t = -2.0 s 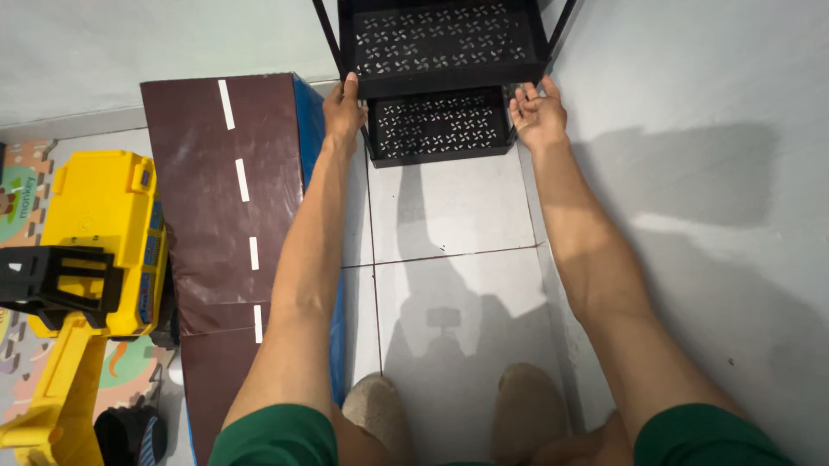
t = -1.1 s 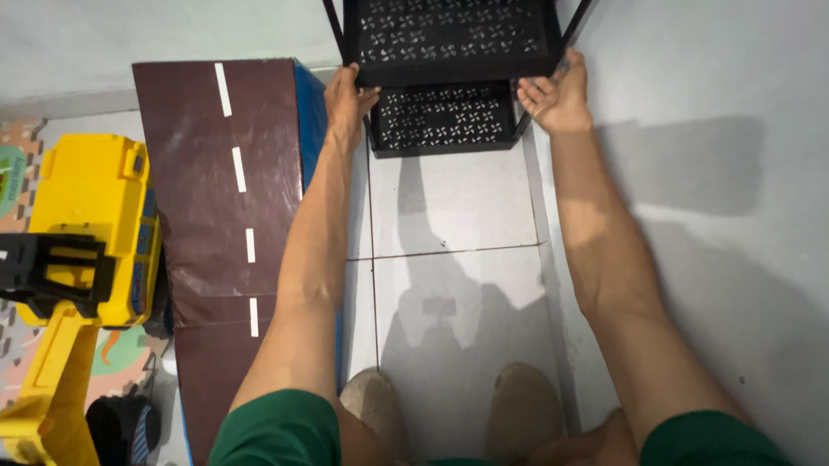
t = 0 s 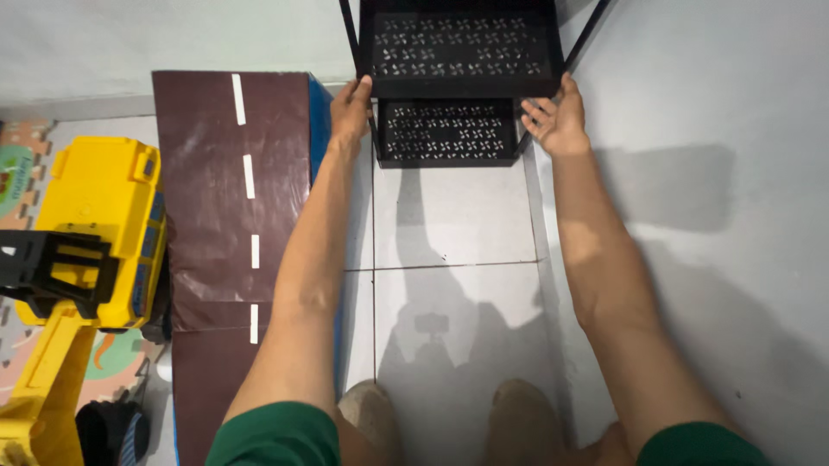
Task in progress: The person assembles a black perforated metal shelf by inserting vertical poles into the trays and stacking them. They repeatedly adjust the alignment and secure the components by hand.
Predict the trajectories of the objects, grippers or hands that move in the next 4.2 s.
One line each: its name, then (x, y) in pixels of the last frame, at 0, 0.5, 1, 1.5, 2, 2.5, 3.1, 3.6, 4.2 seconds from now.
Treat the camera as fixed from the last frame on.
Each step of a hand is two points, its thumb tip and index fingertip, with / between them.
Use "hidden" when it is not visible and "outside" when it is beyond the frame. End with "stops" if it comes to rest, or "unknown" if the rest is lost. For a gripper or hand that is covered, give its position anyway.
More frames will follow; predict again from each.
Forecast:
black perforated three-tier shelf: (460, 54) (469, 73) (460, 66) (462, 98) (458, 85) (447, 117) (452, 171) (416, 199) (408, 203)
left hand: (367, 82)/(362, 82) outside outside outside outside outside outside (450, 16)/outside (415, 100)/outside
right hand: (568, 74)/(548, 79) (626, 13)/outside outside outside outside (681, 9)/(588, 32) (586, 55)/(571, 70) (507, 73)/(492, 99) (503, 83)/(491, 117)

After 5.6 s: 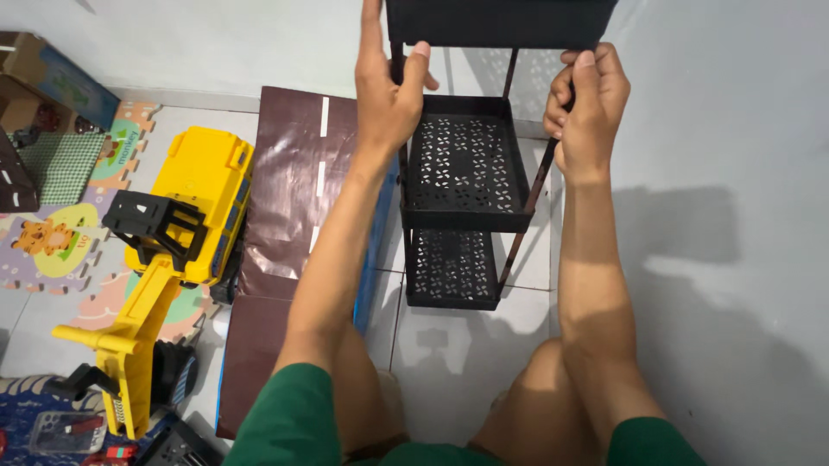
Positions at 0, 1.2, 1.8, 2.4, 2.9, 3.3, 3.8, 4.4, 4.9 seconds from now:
black perforated three-tier shelf: (464, 166) (499, 177) (465, 128) (492, 113) (506, 126) (494, 122) (482, 147) stops
left hand: (421, 50)/outside (501, 144)/(468, 81) (594, 132)/(621, 51) (400, 91)/(400, 85) (422, 105)/(417, 112) (424, 205)/(408, 192) (423, 192)/(413, 154) (422, 198)/(402, 157) (401, 177)/(391, 170)
right hand: (589, 50)/(569, 67) (644, 64)/(605, 92) (674, 75)/(618, 60) (583, 117)/(586, 118) (598, 126)/(601, 130) (527, 207)/(543, 201) (515, 209)/(528, 166) (509, 234)/(526, 194) (517, 296)/(511, 296)

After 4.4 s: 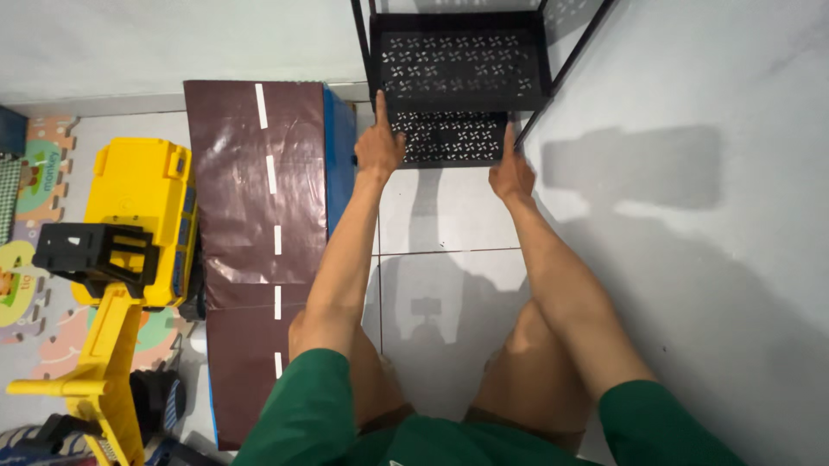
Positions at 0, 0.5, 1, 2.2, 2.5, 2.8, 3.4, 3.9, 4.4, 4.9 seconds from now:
black perforated three-tier shelf: (459, 65) (459, 65) (499, 87) (499, 72) (503, 79) (510, 43) (494, 18) (509, 2) (512, 9) (510, 55)
left hand: (401, 137)/(373, 89) (374, 113)/(362, 105) (402, 105)/(401, 96) (390, 78)/(403, 91) (372, 60)/(391, 76) (327, 11)/(352, 32) outside outside outside outside/(363, 33)
right hand: (498, 169)/(515, 122) (508, 233)/(502, 234) (512, 211)/(514, 204) (576, 122)/(569, 117) (582, 128)/(570, 135) (608, 93)/(594, 106) (606, 26)/(609, 56) (637, 15)/(629, 41) (651, 18)/outside (632, 11)/(640, 8)

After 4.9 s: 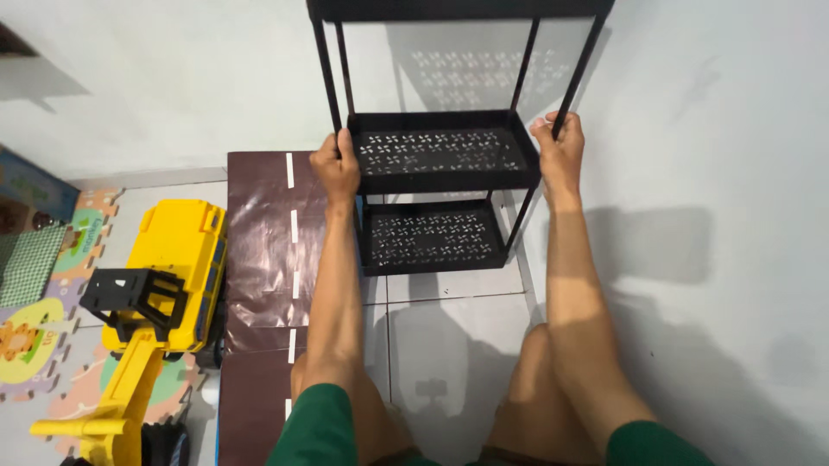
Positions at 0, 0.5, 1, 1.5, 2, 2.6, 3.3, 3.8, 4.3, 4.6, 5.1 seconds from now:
black perforated three-tier shelf: (440, 153) (461, 165) (454, 170) (449, 178) (360, 461) stops
left hand: (343, 129)/(345, 152) (382, 170)/(380, 177) (385, 179)/(379, 186) (380, 186)/(374, 194) (371, 302)/(358, 293) outside outside outside outside outside outside
right hand: (542, 121)/(548, 118) (552, 143)/(551, 148) (543, 157)/(548, 156) (482, 239)/(510, 216) (459, 361)/(481, 336) outside outside outside outside outside outside

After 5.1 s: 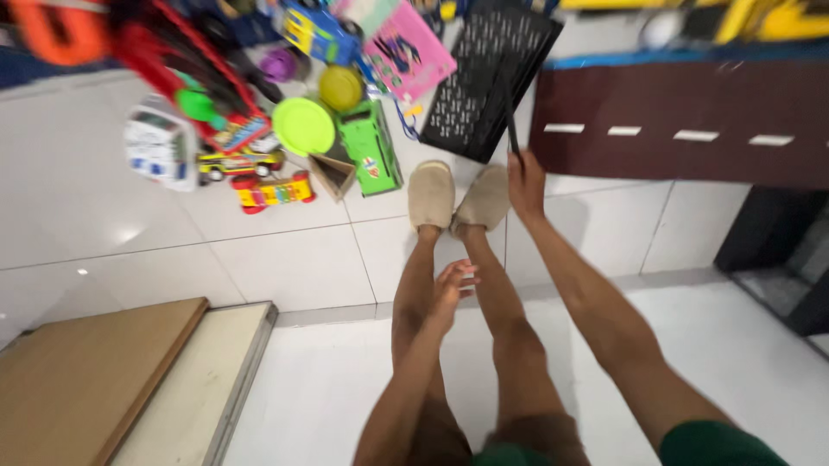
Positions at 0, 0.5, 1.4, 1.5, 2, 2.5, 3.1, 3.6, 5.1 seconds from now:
black shelf pole: (510, 119) outside outside outside outside outside outside outside outside
left hand: (460, 264)/(468, 259) (655, 344)/(654, 312) outside outside outside outside outside outside outside
right hand: (512, 155)/(508, 153) (623, 408)/(607, 393) outside outside outside outside outside outside outside

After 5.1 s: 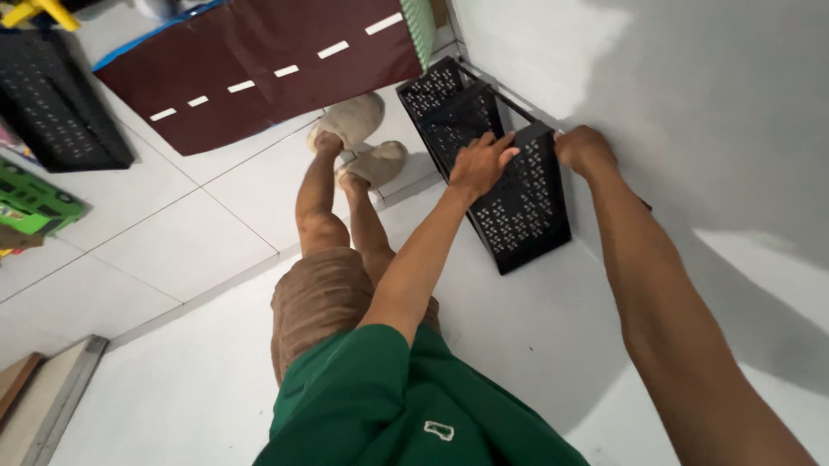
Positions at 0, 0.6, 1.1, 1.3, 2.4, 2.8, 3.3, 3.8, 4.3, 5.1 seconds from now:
black shelf pole: (605, 172) (598, 172) (601, 171) (601, 166) (545, 264) stops
black shelf pole: hidden hidden hidden hidden hidden hidden (46, 36) (121, 131) (208, 239) (540, 235)
left hand: (515, 152)/(511, 133) (512, 147)/(507, 130) (513, 153)/(507, 136) (511, 149)/(504, 132) (103, 261)/(104, 250) (107, 281)/(117, 268) outside/(34, 200) (34, 216)/(46, 211) (176, 234)/(181, 226) (418, 81)/(413, 75)
right hand: (556, 133)/(567, 154) (552, 133)/(565, 151) (552, 136)/(560, 152) (549, 133)/(557, 146) (340, 302)/(340, 287) (187, 150)/(183, 145) (50, 74)/(74, 79) (19, 144)/(25, 144) (239, 253)/(246, 256) (531, 225)/(530, 225)

